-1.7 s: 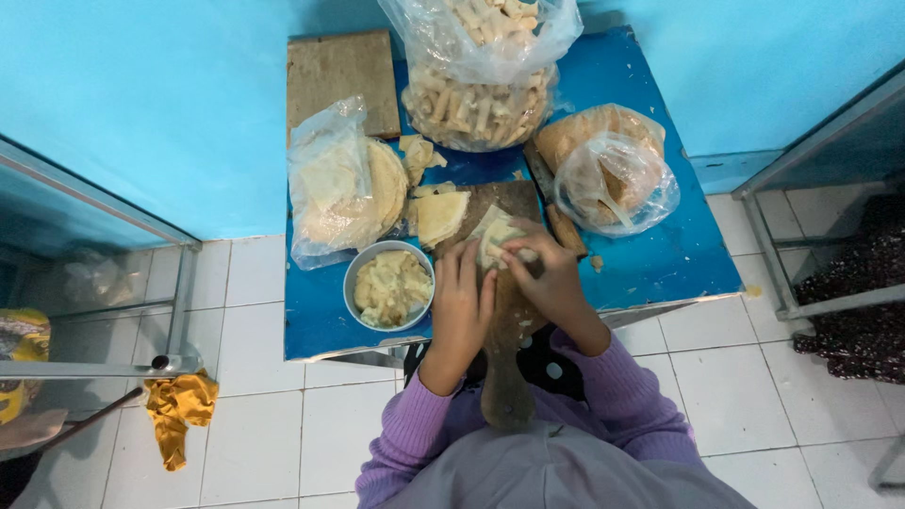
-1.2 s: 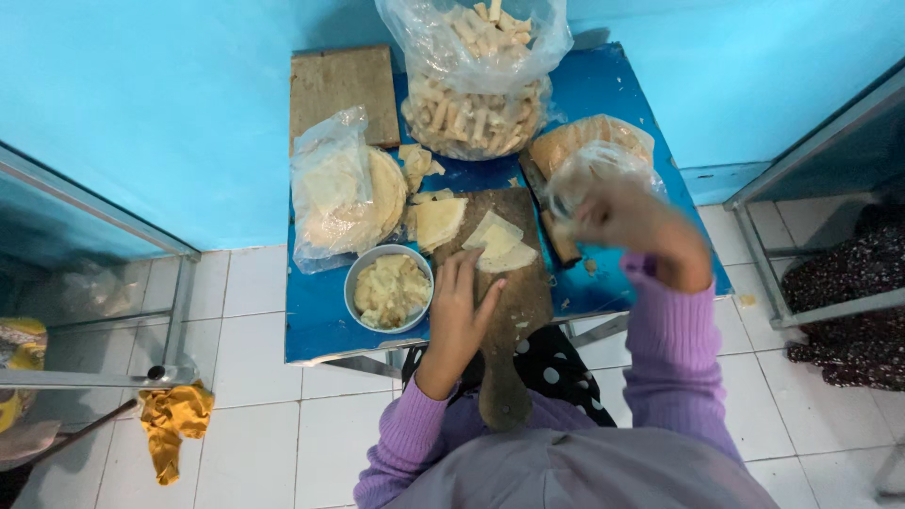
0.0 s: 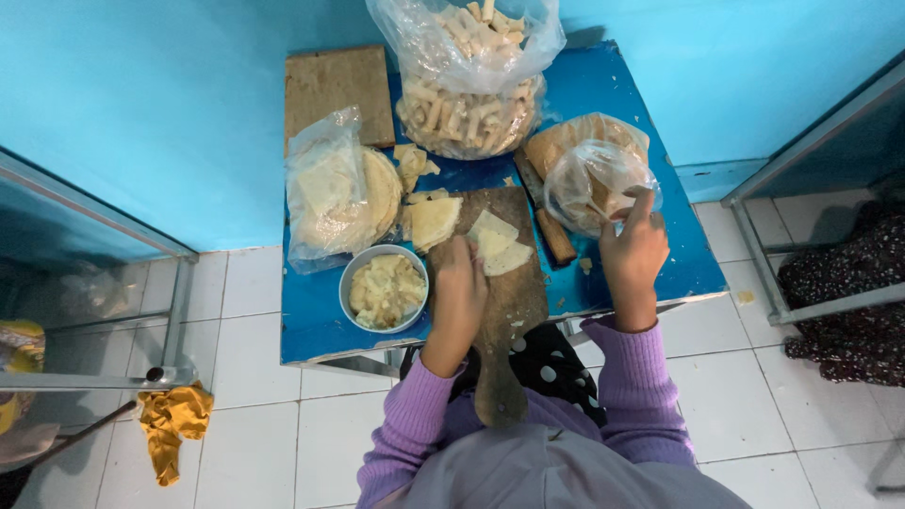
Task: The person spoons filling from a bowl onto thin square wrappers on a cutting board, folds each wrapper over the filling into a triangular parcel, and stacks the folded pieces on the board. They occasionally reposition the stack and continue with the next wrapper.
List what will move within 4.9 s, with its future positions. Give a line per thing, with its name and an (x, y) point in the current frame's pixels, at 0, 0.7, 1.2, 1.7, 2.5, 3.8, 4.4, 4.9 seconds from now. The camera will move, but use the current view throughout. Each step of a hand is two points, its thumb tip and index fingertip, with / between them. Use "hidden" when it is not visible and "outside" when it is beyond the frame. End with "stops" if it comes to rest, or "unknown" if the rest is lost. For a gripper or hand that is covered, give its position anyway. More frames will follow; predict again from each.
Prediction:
small plastic spoon: (601, 211) (604, 208) (635, 228) (523, 282) (515, 282) (601, 211) stops
thin pastry wrapper: (506, 257) (493, 285) (493, 285) (488, 285) (490, 284) (491, 283) (484, 275) (482, 278)
left hand: (480, 255)/(474, 245) (472, 295)/(468, 279) (473, 298)/(465, 276) (468, 295)/(461, 276) (482, 287)/(464, 266) (479, 304)/(486, 288) (482, 302)/(484, 283) (491, 317)/(486, 293)
right hand: (609, 222)/(630, 193) (615, 212)/(634, 190) (668, 234)/(698, 222) (558, 278)/(576, 257) (555, 284)/(576, 269) (518, 285)/(524, 249) (497, 301)/(499, 265) (503, 298)/(495, 267)

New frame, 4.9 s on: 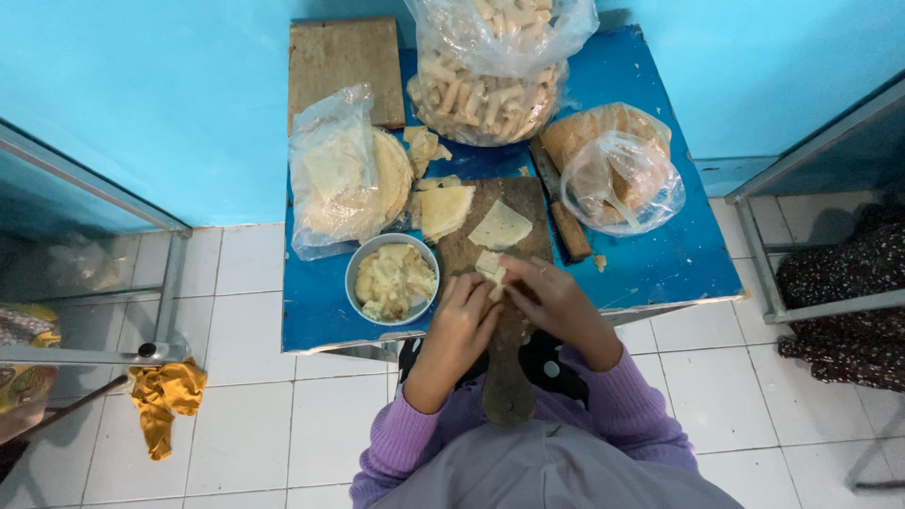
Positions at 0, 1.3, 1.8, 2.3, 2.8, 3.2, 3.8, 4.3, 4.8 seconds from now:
small plastic spoon: (617, 206) (617, 206) (617, 206) (617, 206) (617, 206) (619, 206) (622, 205) (614, 204) (638, 231)
thin pastry wrapper: (491, 270) (491, 265) (491, 261) (492, 247) (516, 278) outside hidden hidden hidden
thin pastry wrapper: (499, 226) (499, 226) (499, 226) (499, 226) (499, 226) (499, 226) (505, 219) (500, 220) (502, 266)
left hand: (497, 310)/(493, 285) (479, 288)/(489, 269) (483, 274)/(483, 266) (470, 289)/(465, 254) (509, 288)/(484, 243) (501, 261)/(491, 233) (486, 235)/(477, 214) (483, 224)/(475, 206) (481, 267)/(474, 243)
right hand: (509, 291)/(503, 259) (504, 277)/(501, 226) (497, 268)/(491, 238) (498, 253)/(498, 235) (524, 285)/(530, 230) (627, 57)/outside (618, 202)/(637, 188) (630, 197)/(646, 179) (678, 244)/(691, 230)

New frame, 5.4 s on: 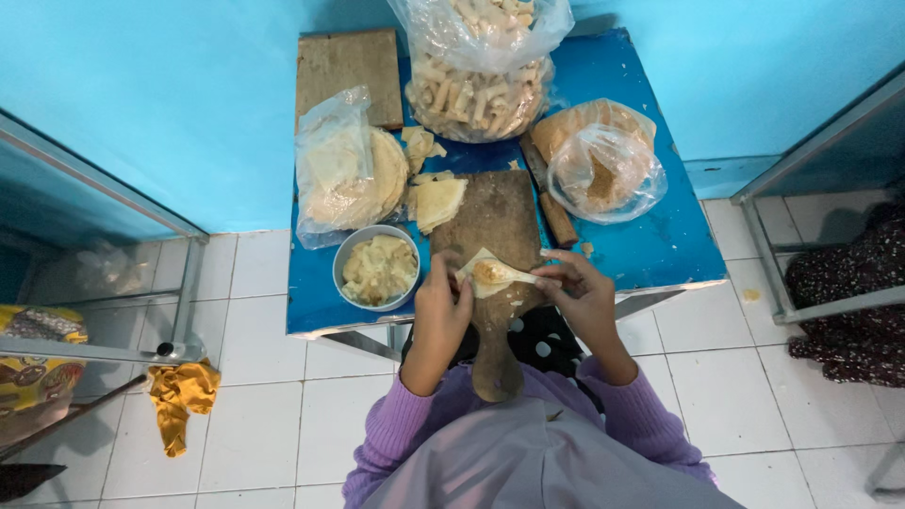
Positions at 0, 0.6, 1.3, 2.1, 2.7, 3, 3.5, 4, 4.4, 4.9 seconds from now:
small plastic spoon: (509, 274) (504, 279) (603, 195) stops
left hand: (469, 277)/(456, 255) (453, 275)/(455, 258) (474, 287)/(479, 276) (480, 290)/(487, 277) (480, 293)/(487, 277) (480, 289)/(482, 269) (482, 306)/(483, 281) (479, 284)/(479, 275) (481, 289)/(481, 278) (478, 270)/(480, 265)
right hand: (540, 282)/(547, 255) (545, 294)/(541, 286) (635, 207)/(647, 183) (510, 278)/(514, 247) (501, 280)/(514, 240) (492, 289)/(499, 250) (501, 287)/(494, 253) (499, 282)/(497, 248) (498, 282)/(490, 253) (497, 270)/(491, 228)

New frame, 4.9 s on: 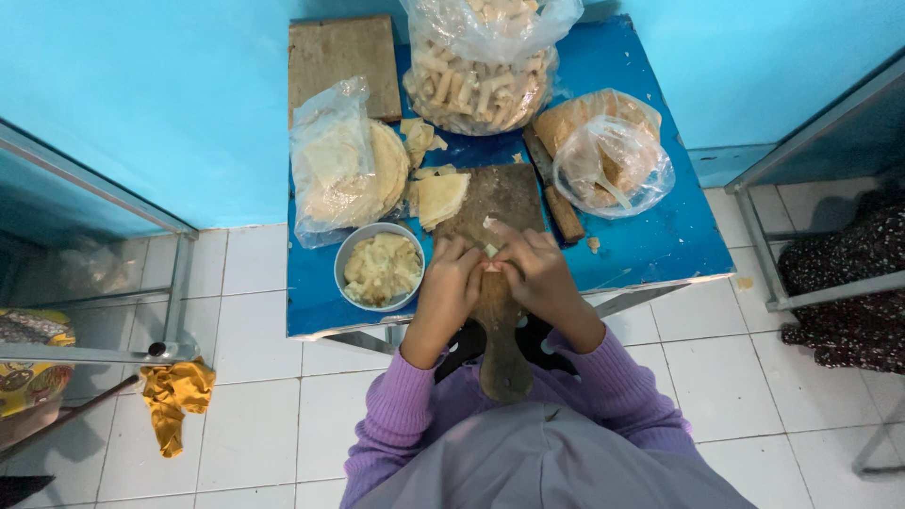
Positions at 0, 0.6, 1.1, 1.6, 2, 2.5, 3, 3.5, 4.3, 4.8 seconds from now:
thin pastry wrapper: (491, 256) (487, 251) (491, 247) (569, 28) hidden hidden hidden hidden hidden hidden
stack of cut wrappers: (441, 197) (441, 197) (441, 197) (441, 197) (440, 200) (444, 183) (465, 243) (474, 268) (475, 283) (471, 273)
thin pastry wrapper: hidden hidden hidden hidden hidden hidden hidden hidden (488, 277) (517, 219)
torn wrapper scrap: hidden hidden hidden hidden hidden hidden hidden (478, 237) (465, 253) (465, 253)
left hand: (480, 265)/(483, 261) (477, 256)/(478, 246) (492, 255)/(473, 220) (501, 273)/(489, 237) (504, 278)/(488, 248) (502, 268)/(489, 243) (481, 258)/(491, 259) (463, 290)/(491, 282) (476, 295)/(488, 289) (459, 294)/(478, 280)
right hand: (499, 265)/(494, 223) (499, 257)/(490, 225) (503, 251)/(499, 205) (577, 35)/outside (460, 206)/(428, 174) (460, 181)/(438, 148) (489, 273)/(485, 245) (492, 284)/(497, 249) (503, 281)/(510, 242) (532, 193)/(559, 153)

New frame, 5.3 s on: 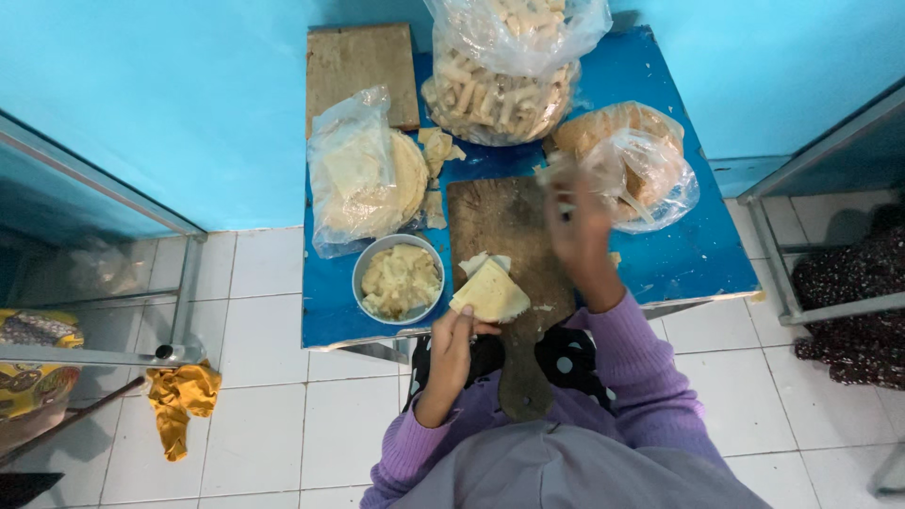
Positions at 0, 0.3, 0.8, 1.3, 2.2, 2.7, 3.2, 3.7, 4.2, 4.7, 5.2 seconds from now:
stack of cut wrappers: (489, 293) (489, 295) (482, 295) (482, 296) (479, 296) (478, 294) (480, 293) (481, 295) (484, 307) (471, 300) (463, 304)
thin pastry wrapper: (547, 175) (505, 216) stops
thin pastry wrapper: hidden hidden hidden hidden hidden hidden hidden hidden (508, 300) (519, 287) (537, 207)
left hand: (468, 307)/(489, 303) (467, 306)/(489, 308) (480, 315)/(494, 301) (486, 311)/(494, 304) (472, 309)/(483, 306) (478, 312)/(489, 302) (480, 314)/(490, 306) (486, 315)/(490, 310) (482, 312)/(493, 301) (459, 312)/(477, 306) (447, 315)/(466, 311)
right hand: (547, 192)/(557, 168) (512, 248)/(512, 194) (500, 310)/(500, 286) (508, 305)/(504, 266) (518, 230)/(511, 197) (499, 299)/(508, 266) (498, 314)/(502, 279) (498, 318)/(507, 274) (517, 296)/(526, 259) (538, 287)/(552, 245) (531, 232)/(533, 213)

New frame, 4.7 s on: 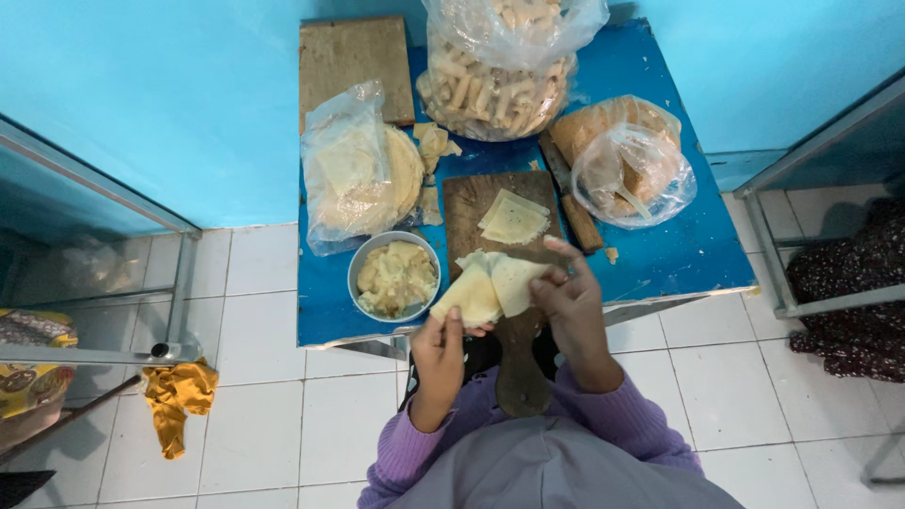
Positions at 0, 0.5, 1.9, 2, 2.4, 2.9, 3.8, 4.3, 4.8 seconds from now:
stack of cut wrappers: (468, 297) (460, 301) (480, 301) (474, 300) (470, 300) (445, 330) (474, 312) (474, 304) (461, 317)
thin pastry wrapper: (516, 283) (533, 202) (516, 227) stops
thin pastry wrapper: hidden hidden (520, 270) (540, 250) (509, 238) (519, 241) stops
torn wrapper scrap: (478, 260) (478, 260) (478, 260) (478, 260) (478, 260) (473, 266) (516, 309) (520, 300) (489, 193)
left hand: (456, 309)/(473, 303) (444, 312)/(462, 308) (462, 308)/(482, 305) (456, 306)/(477, 301) (452, 306)/(472, 298) (426, 331)/(437, 321) (493, 302)/(490, 305) (495, 294)/(495, 297) (481, 302)/(480, 291)
right hand: (535, 283)/(549, 241) (528, 227)/(530, 209) (537, 275)/(545, 244) (560, 240)/(573, 213) (520, 251)/(523, 234) (493, 285)/(480, 254) (519, 322)/(517, 258) (531, 291)/(521, 254) (504, 204)/(496, 154)

